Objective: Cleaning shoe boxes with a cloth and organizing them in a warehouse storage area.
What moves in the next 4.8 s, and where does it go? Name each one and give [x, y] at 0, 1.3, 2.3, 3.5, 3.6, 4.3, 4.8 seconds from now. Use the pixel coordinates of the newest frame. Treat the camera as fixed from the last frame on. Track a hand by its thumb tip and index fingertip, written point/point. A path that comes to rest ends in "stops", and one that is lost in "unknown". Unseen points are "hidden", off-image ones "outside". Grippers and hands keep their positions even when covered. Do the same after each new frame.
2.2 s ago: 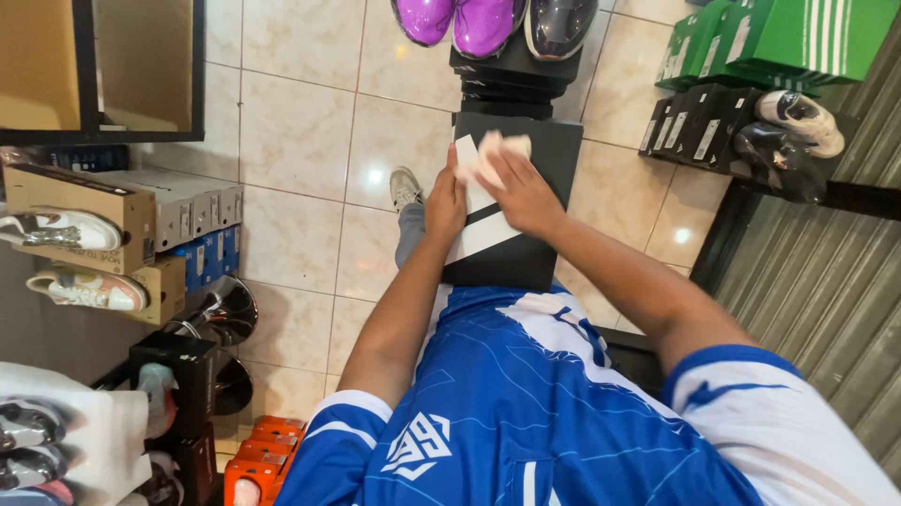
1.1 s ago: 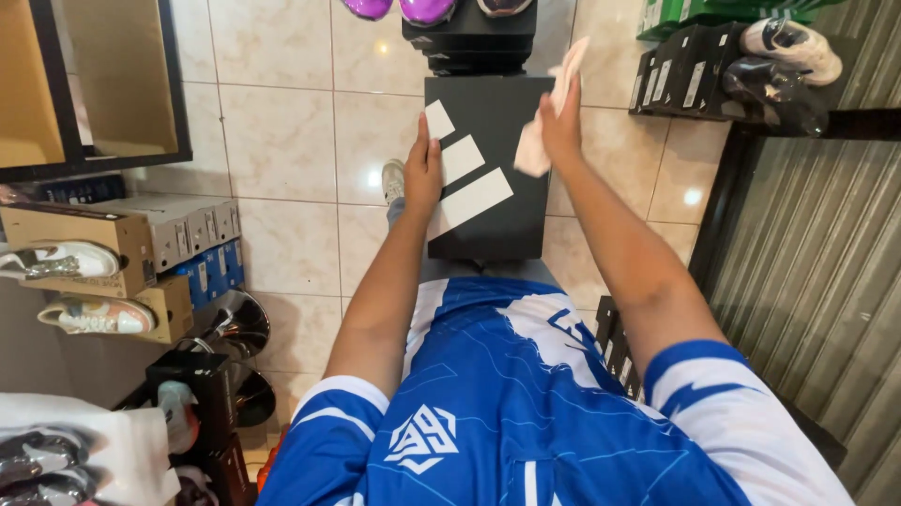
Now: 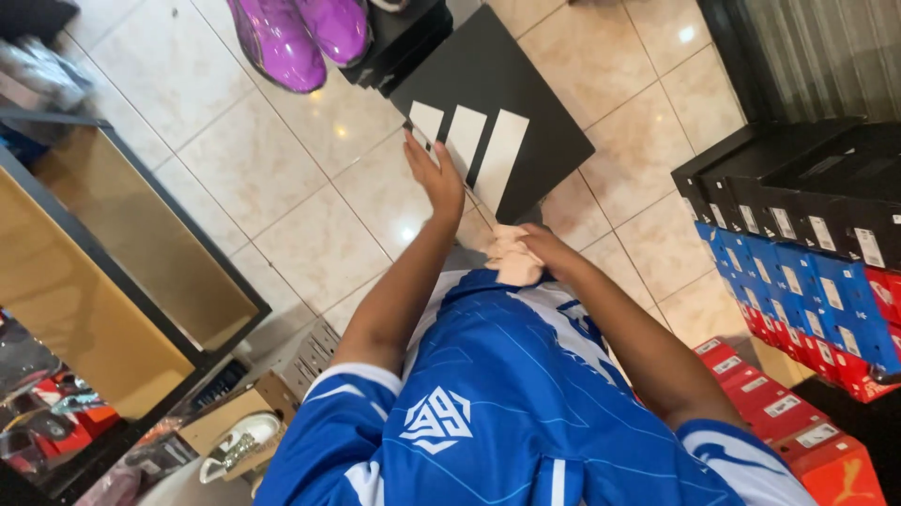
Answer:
pale pink cloth: [514, 256] [460, 208] outside [596, 121] [571, 128] [458, 163] [451, 117]
black Adidas shoe box: [493, 118] [496, 114] [524, 49] [538, 57] [542, 63] [518, 78] [519, 105]
left hand: [442, 146]/[409, 133] [465, 202]/[463, 198] outside [605, 152]/[620, 121] [572, 157]/[581, 127] [469, 150]/[453, 150] [474, 124]/[447, 104]
right hand: [515, 241]/[511, 227] [541, 132]/[565, 79] [683, 109]/[656, 35] [677, 113]/[672, 45] [676, 116]/[670, 48] [544, 181]/[529, 150] [577, 137]/[589, 151]

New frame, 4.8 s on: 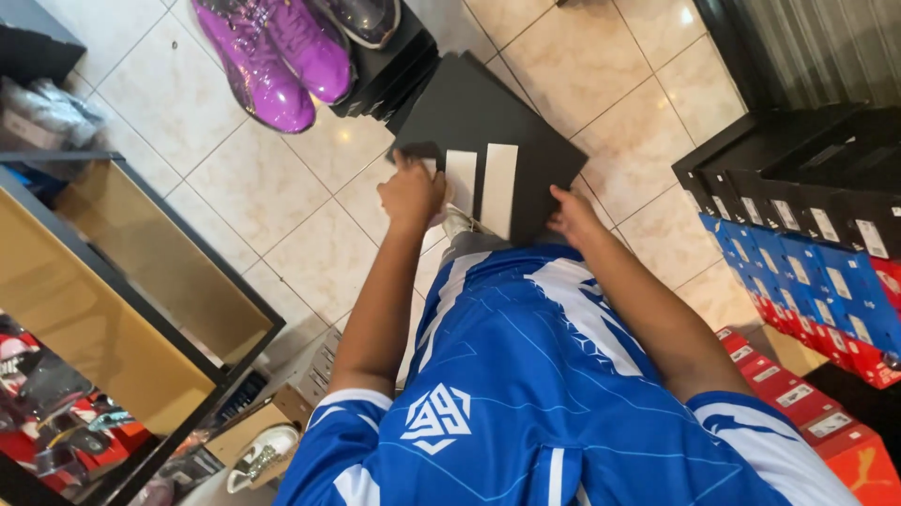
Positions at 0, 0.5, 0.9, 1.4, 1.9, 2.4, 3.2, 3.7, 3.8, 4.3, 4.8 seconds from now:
pale pink cloth: [420, 176] [427, 222] [414, 215] [413, 215] [412, 220] [472, 231] [557, 111] [595, 103] [596, 102] [602, 110] [597, 130]
black Adidas shoe box: [486, 152] [528, 163] [540, 182] [556, 184] [596, 168] [819, 202] [790, 47] [761, 26] [757, 23] [743, 33] [661, 102]
left hand: [441, 180]/[414, 162] [427, 191]/[414, 182] [417, 184]/[411, 176] [423, 217]/[435, 187] [430, 198]/[431, 143] [493, 179]/[489, 194] [588, 106]/[575, 66] [613, 87]/[607, 57] [615, 84]/[604, 57] [619, 93]/[609, 66] [604, 110]/[596, 96]
right hand: [548, 175]/[570, 181] [574, 169]/[589, 172] [566, 195]/[585, 197] [554, 210]/[581, 194] [628, 250]/[642, 220] [627, 228]/[648, 221] [617, 141]/[633, 132] [667, 114]/[679, 122] [658, 112]/[677, 125] [628, 118]/[633, 148] [600, 141]/[599, 139]

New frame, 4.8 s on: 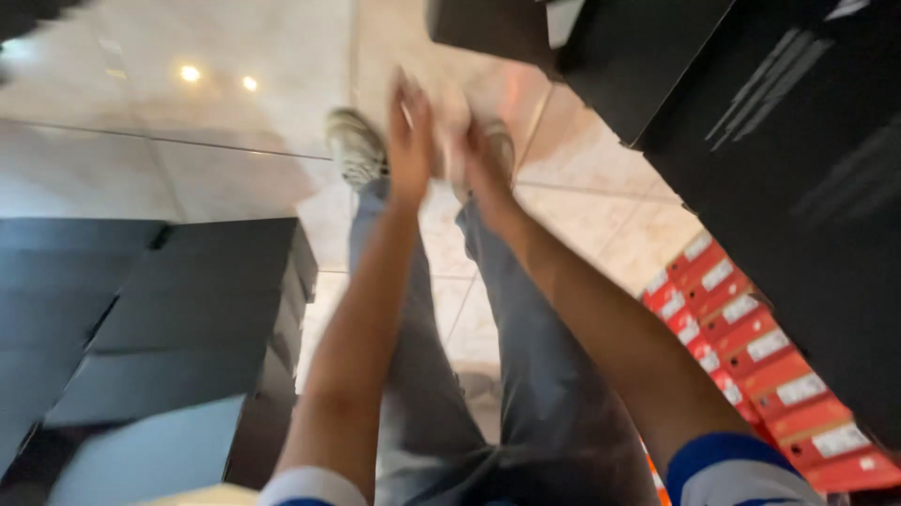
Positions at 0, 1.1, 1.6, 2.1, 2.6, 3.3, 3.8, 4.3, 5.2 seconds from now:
pale pink cloth: [445, 124] outside outside outside outside outside outside outside outside
black Adidas shoe box: [155, 457] outside outside outside outside outside outside outside outside
left hand: [426, 107]/[400, 78] outside outside outside outside outside outside outside outside
right hand: [461, 136]/[463, 114] outside outside outside outside outside outside outside outside

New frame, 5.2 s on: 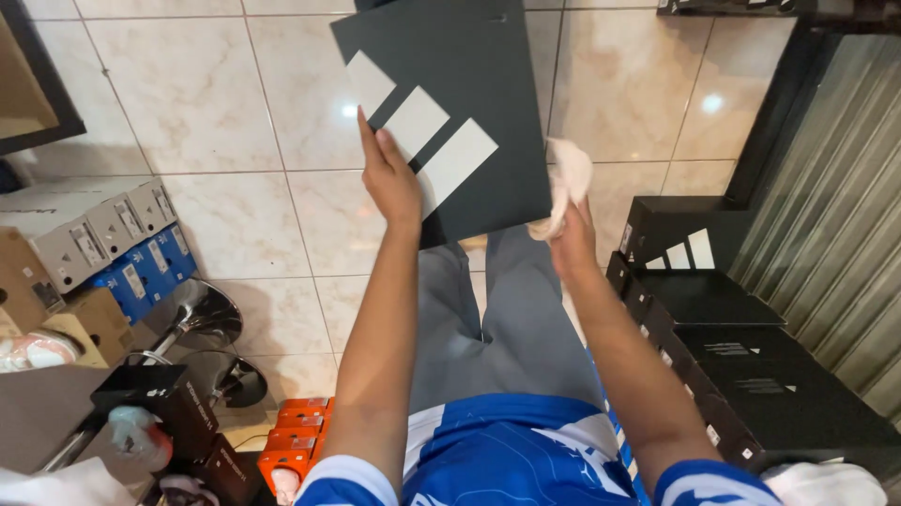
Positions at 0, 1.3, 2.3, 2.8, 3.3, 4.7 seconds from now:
pale pink cloth: [566, 183] [381, 213] [418, 234] [593, 176] [576, 192] [378, 197]
black Adidas shoe box: [448, 119] [434, 133] [399, 162] [500, 146] [502, 134] [425, 146]
left hand: [383, 135]/[358, 113] [364, 208]/[368, 192] [432, 244]/[401, 194] [583, 219]/[606, 200] [580, 239]/[608, 210] [380, 167]/[332, 128]
right hand: [563, 203]/[564, 179] [458, 198]/[508, 111] [535, 234]/[514, 141] [668, 253]/[647, 230] [650, 249]/[616, 207] [431, 239]/[446, 183]

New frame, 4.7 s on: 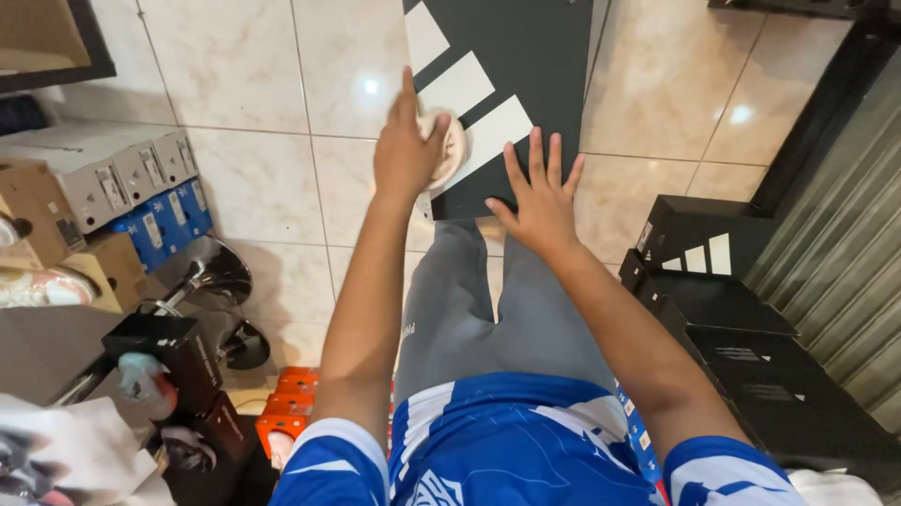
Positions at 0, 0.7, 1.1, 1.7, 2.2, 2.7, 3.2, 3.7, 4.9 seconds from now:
pale pink cloth: [439, 149] [493, 120] [506, 154] [588, 219] [638, 211] [638, 205] [627, 214] [623, 207] [621, 236]
black Adidas shoe box: [496, 101] [576, 89] [597, 101] [703, 199] [724, 225] [711, 215] [716, 221] [712, 213] [702, 226]
left hand: [446, 119]/[406, 70] [495, 97]/[467, 42] [540, 123]/[501, 101] [624, 189]/[587, 142] [664, 199]/[661, 164] [664, 193]/[658, 161] [658, 204]/[647, 167] [653, 198]/[644, 161] [640, 211]/[627, 200]
right hand: [486, 201]/[509, 144] [641, 168]/[660, 166] [645, 144]/[640, 150] [715, 240]/[718, 226] [732, 255]/[710, 239] [735, 236]/[720, 242] [679, 203]/[716, 228] [675, 193]/[716, 217] [664, 221]/[713, 229]

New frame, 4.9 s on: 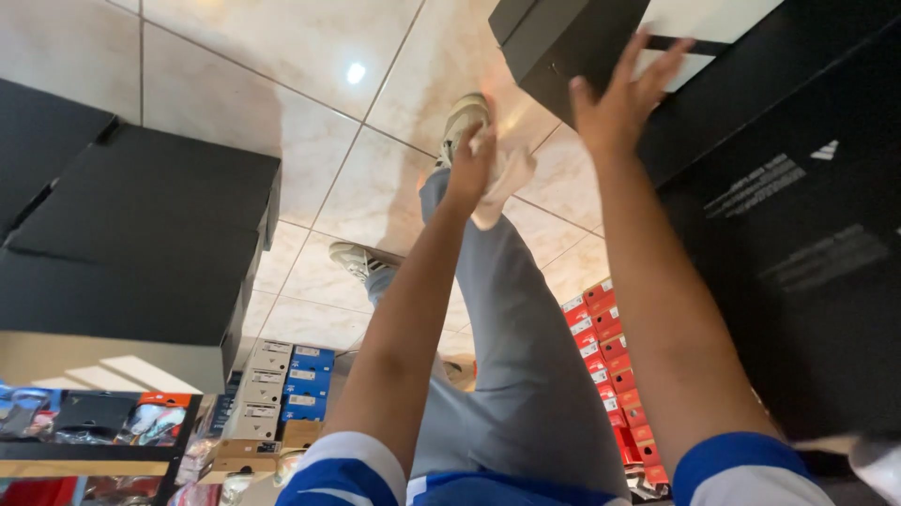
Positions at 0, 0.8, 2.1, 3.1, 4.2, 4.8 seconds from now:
pale pink cloth: [501, 180] [433, 223] [49, 208] [138, 176] [205, 78] [385, 220]
black Adidas shoe box: [619, 42] outside stops
black Adidas shoe box: [113, 363] [113, 363] [67, 308] [56, 313] [59, 296] [75, 299]
left hand: [489, 138]/[480, 124] [394, 208]/[392, 184] [198, 277]/[207, 259] [204, 288]/[201, 261] [198, 278]/[208, 250] [203, 268]/[202, 248]
right hand: [575, 75]/[643, 27] [426, 212]/[466, 177] [19, 220]/[27, 183] [207, 236]/[167, 219] [206, 109]/[229, 61] [383, 175]/[364, 166]

